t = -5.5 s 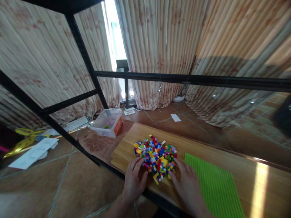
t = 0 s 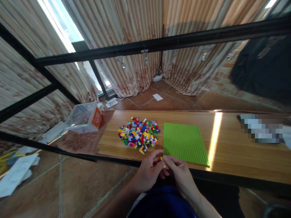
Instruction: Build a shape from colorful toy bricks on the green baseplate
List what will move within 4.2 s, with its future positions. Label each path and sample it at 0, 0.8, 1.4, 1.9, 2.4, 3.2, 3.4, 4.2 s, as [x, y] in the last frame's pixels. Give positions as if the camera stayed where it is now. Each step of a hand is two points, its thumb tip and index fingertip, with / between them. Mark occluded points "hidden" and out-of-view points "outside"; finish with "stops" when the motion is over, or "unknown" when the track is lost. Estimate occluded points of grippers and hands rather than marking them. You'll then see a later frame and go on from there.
yellow, purple and green brick cluster: [163, 162] [160, 152] hidden hidden hidden hidden hidden hidden
red brick: hidden hidden [142, 140] [142, 138] [148, 138] [145, 134] [143, 136] [141, 137]
left hand: [166, 162]/[165, 153] [149, 151]/[151, 145] [142, 143]/[143, 137] [145, 140]/[145, 140] [151, 141]/[150, 142] [145, 138]/[146, 137] [142, 138]/[144, 135] [141, 139]/[143, 136]
right hand: [164, 157]/[162, 165] [158, 143]/[155, 146] [153, 127]/[153, 126] [145, 136]/[145, 133] [152, 135]/[149, 138] [156, 125]/[155, 129] [151, 126]/[151, 128] [153, 122]/[149, 120]

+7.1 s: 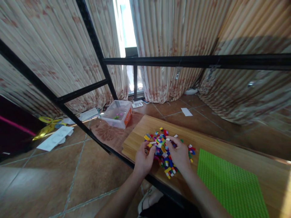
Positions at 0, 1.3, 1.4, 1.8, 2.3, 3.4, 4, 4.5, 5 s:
light gray brick: hidden hidden hidden hidden hidden hidden [211, 173] [246, 188] [250, 187]
green baseplate: [230, 184] [230, 184] [230, 184] [230, 184] [230, 184] [230, 184] [230, 184] [224, 181] [226, 184]
left hand: [154, 147]/[151, 144] [172, 144]/[179, 149] [172, 145]/[178, 151] [170, 138]/[171, 139] [156, 137]/[159, 132] [149, 138]/[149, 138] [213, 181]/[217, 183] [210, 184]/[213, 175] [217, 190]/[220, 183]
right hand: [168, 141]/[165, 139] [176, 146]/[170, 149] [179, 147]/[171, 149] [174, 140]/[171, 140] [173, 146]/[171, 141] [190, 167]/[185, 163] [215, 179]/[209, 172] [242, 192]/[238, 186] [253, 192]/[244, 186]

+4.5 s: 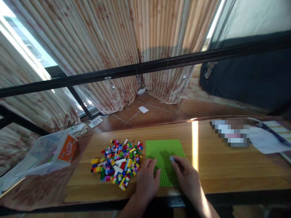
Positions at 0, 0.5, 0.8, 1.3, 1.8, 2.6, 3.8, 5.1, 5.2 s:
light gray brick: [172, 159] [174, 156] [159, 148] [158, 151] [159, 151] [158, 151] [160, 152] stops
dark gray brick: hidden hidden hidden hidden hidden hidden [158, 175] [144, 174] [144, 173]
green baseplate: [165, 160] [168, 161] [169, 163] stops
left hand: [157, 171]/[157, 161] [163, 172]/[164, 164] [165, 173]/[165, 166] [166, 173]/[165, 167] [166, 172]/[165, 167] [166, 172]/[165, 166] [153, 165]/[161, 164] [124, 193]/[122, 180] [119, 192]/[118, 181]
right hand: [172, 163]/[171, 159] [177, 158]/[174, 156] [161, 150]/[159, 148] [161, 151]/[159, 151] [161, 151]/[159, 152] [160, 152]/[158, 152] [158, 180]/[159, 176] [141, 180]/[144, 171] [142, 180]/[145, 171]

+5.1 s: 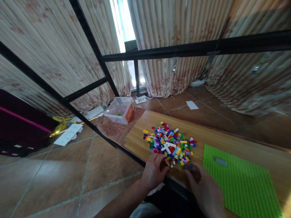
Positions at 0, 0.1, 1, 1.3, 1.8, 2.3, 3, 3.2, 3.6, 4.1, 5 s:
small orange brick: hidden hidden hidden [146, 136] [180, 163] [187, 170] [182, 160] [186, 161] [224, 168] [226, 160] hidden
small yellow brick: hidden hidden hidden [147, 132] [181, 160] [189, 165] [189, 158] hidden hidden hidden hidden
left hand: [168, 168]/[169, 158] [166, 165]/[166, 157] [145, 139]/[147, 137] [147, 137]/[147, 137] [182, 162]/[182, 159] [191, 168]/[187, 163] [184, 160]/[181, 157] [189, 164]/[188, 162] [178, 151]/[183, 148] [174, 149]/[179, 142] [215, 168]/[227, 162]
right hand: [187, 170]/[189, 164] [187, 171]/[190, 165] [191, 173]/[191, 167] [192, 172]/[192, 168] [187, 164]/[184, 156] [194, 166]/[189, 163] [188, 162]/[184, 155] [189, 165]/[183, 161] [226, 169]/[224, 165] [230, 161]/[225, 159] [228, 162]/[222, 158]

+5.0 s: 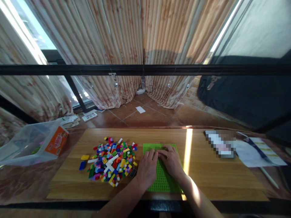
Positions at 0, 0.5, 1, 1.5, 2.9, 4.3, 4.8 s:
dark gray brick: [133, 173] [133, 173] [133, 173] [133, 173] [133, 173] [134, 174] [140, 178]
left hand: [152, 164]/[158, 154] [149, 164]/[157, 154] [150, 160]/[157, 153] [154, 151]/[156, 153] [153, 153]/[156, 153] [120, 179]/[125, 174] [126, 186]/[131, 183]
right hand: [159, 154]/[156, 152] [159, 153]/[155, 151] [159, 154]/[156, 150] [160, 153]/[156, 151] [162, 154]/[157, 150] [137, 176]/[136, 168] [139, 182]/[139, 173]

